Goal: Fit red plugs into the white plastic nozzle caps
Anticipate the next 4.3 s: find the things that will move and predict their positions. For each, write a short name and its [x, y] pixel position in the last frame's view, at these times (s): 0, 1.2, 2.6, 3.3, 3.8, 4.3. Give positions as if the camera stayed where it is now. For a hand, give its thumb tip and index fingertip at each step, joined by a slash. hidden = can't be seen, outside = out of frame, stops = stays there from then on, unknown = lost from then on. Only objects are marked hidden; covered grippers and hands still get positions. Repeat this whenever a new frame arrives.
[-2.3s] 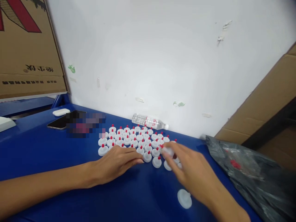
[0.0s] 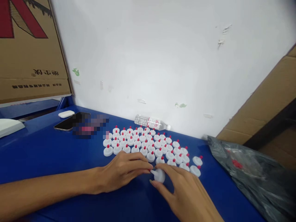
white plastic nozzle cap: [159, 176] [150, 179] [150, 180] [147, 175] [145, 174] [145, 173]
left hand: [146, 173]/[154, 170] [146, 174]/[147, 174] [146, 177]/[139, 182] [146, 172]/[143, 173] [144, 171]/[147, 170] [143, 172]/[146, 170]
right hand: [156, 180]/[155, 167] [145, 184]/[145, 171] [148, 187]/[145, 177] [149, 186]/[145, 168] stops

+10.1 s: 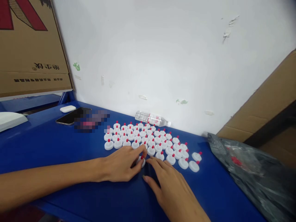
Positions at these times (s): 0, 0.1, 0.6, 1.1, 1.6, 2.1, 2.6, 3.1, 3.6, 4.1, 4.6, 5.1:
white plastic nozzle cap: [141, 162] [141, 161] [147, 171] [144, 173] [149, 170] [152, 171] [151, 171] [151, 170] [151, 171] [151, 171] [153, 168] [154, 168]
small red plug: [136, 141] [136, 141] [136, 141] [136, 141] [136, 141] [136, 141] [136, 141] [136, 141] [136, 141] [136, 141] [136, 141] [139, 150]
left hand: [143, 162]/[146, 159] [143, 161]/[144, 157] [148, 168]/[138, 172] [151, 160]/[137, 173] [147, 160]/[136, 163] [144, 166]/[143, 166] [144, 166]/[145, 165] [144, 166]/[144, 166] [143, 166]/[144, 165] [144, 166]/[145, 165] [144, 166]/[148, 161] [137, 145]/[132, 144]
right hand: [148, 177]/[145, 162] [148, 177]/[146, 161] [141, 177]/[142, 169] [142, 178]/[140, 174] [151, 173]/[148, 168] [153, 174]/[147, 167] [151, 174]/[145, 168] [151, 175]/[145, 167] [150, 176]/[145, 166] [150, 176]/[146, 166] [157, 172]/[147, 160] [161, 156]/[158, 157]

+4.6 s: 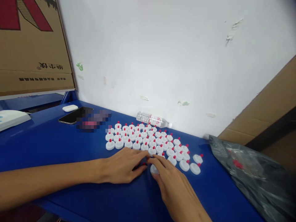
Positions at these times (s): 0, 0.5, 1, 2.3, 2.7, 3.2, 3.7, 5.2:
white plastic nozzle cap: [136, 146] [137, 146] [152, 169] [178, 163] [165, 174] stops
small red plug: [137, 142] [141, 151] [146, 163] hidden hidden hidden hidden hidden
left hand: [145, 167]/[149, 162] [138, 146]/[133, 145] [145, 165]/[147, 163] [142, 161]/[133, 166] [137, 163]/[135, 163] [137, 163]/[136, 163] [139, 164]/[137, 163] [135, 154]/[147, 160]
right hand: [158, 173]/[148, 161] [163, 157]/[160, 158] [144, 173]/[146, 161] [173, 162]/[173, 163] [167, 171]/[164, 173] [204, 164]/[203, 160] [195, 175]/[193, 165] [196, 176]/[192, 169]

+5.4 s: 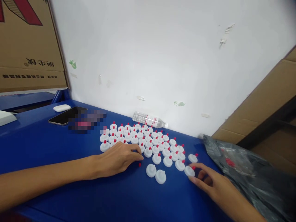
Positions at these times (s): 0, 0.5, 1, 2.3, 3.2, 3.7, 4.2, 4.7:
white plastic nozzle cap: [190, 171] [190, 172] [189, 172] [188, 167] [143, 180] [187, 162] [173, 179] [171, 179]
left hand: [135, 156]/[142, 162] [138, 162]/[144, 163] [136, 166]/[146, 162] [131, 163]/[146, 159] [138, 174]/[131, 177] [133, 151]/[123, 160] [135, 147]/[140, 149] [130, 151]/[141, 156]
right hand: [192, 176]/[189, 170] [191, 174]/[189, 170] [192, 175]/[188, 170] [187, 170]/[187, 163] [140, 184]/[139, 173] [184, 166]/[180, 155] [176, 174]/[174, 176] [181, 168]/[179, 158]

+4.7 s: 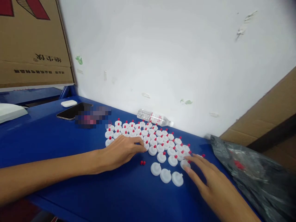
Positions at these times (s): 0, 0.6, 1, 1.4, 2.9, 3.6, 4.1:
white plastic nozzle cap: [185, 165] [188, 166] [192, 159] [153, 169] [185, 168] stops
white plastic nozzle cap: [173, 160] [173, 160] [173, 160] [173, 160] [173, 160] [179, 159] [153, 176]
small red plug: [189, 161] [173, 161] [159, 162] [144, 162] [138, 159] hidden hidden
small red plug: [176, 157] [176, 157] [176, 157] [176, 157] [176, 157] [162, 161] [149, 166]
left hand: [135, 148]/[146, 153] [138, 158]/[150, 157] [138, 156]/[150, 153] [148, 169]/[145, 163] [140, 161]/[144, 161] [143, 158]/[148, 156] [148, 173]/[143, 172]
right hand: [188, 168]/[185, 157] [188, 168]/[182, 160] [189, 162]/[182, 150] [151, 173]/[147, 163] [185, 170]/[182, 160] [175, 165]/[177, 154] [148, 178]/[153, 181]

